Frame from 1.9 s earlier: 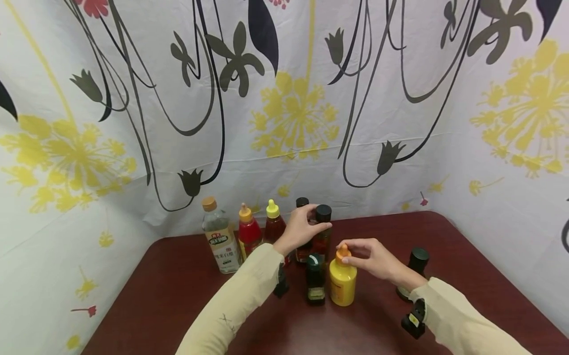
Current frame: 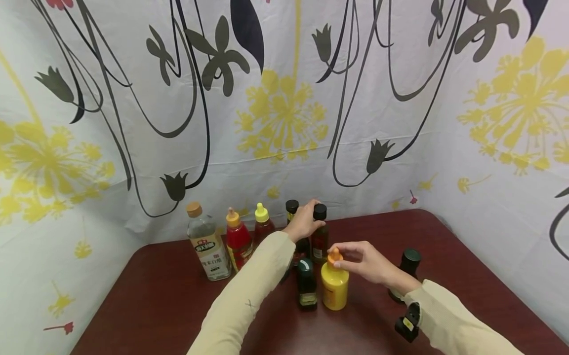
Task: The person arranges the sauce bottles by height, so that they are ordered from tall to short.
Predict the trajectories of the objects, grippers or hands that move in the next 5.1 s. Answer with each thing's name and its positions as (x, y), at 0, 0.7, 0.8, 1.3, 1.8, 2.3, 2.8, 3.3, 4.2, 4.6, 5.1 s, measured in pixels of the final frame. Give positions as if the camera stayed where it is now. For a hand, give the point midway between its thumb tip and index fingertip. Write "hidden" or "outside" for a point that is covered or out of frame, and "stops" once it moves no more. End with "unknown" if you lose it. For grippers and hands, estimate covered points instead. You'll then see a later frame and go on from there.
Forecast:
yellow mustard squeeze bottle with orange cap: (335, 282) (335, 282) (335, 282) (335, 282) (335, 282) (335, 282) (335, 281) (344, 263) (339, 240) stops
left hand: (329, 213) (326, 208) (324, 207) (317, 227) (319, 261) (317, 266) stops
right hand: (336, 258) (336, 257) (336, 258) (335, 257) (335, 257) (336, 257) (336, 257) (346, 237) (343, 214) stops

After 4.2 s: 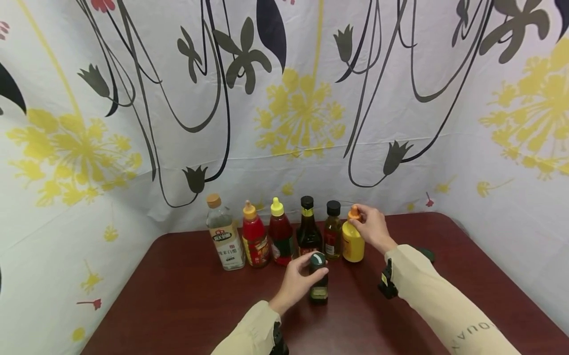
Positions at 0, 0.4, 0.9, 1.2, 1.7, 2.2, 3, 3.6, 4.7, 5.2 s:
small dark bottle with shiny green cap: (318, 279) (319, 279) (319, 279) (319, 279) (318, 279) (318, 279) (319, 279) (339, 267) (386, 246) (382, 246)
left hand: (329, 259) (329, 260) (329, 260) (329, 260) (329, 261) (331, 263) (330, 261) (354, 250) (401, 233) (397, 232)
right hand: (357, 213) (359, 213) (359, 213) (360, 211) (381, 195) (422, 239) (422, 257) stops

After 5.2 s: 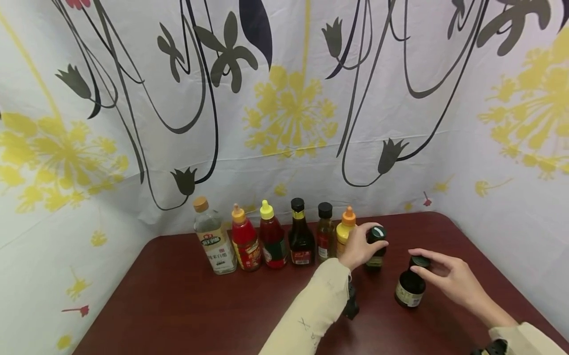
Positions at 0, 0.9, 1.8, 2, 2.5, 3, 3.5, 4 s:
squat dark sauce bottle with pale label: (412, 282) (412, 282) (412, 278) (412, 267) (405, 243) (396, 245) stops
left hand: (391, 235) (384, 226) stops

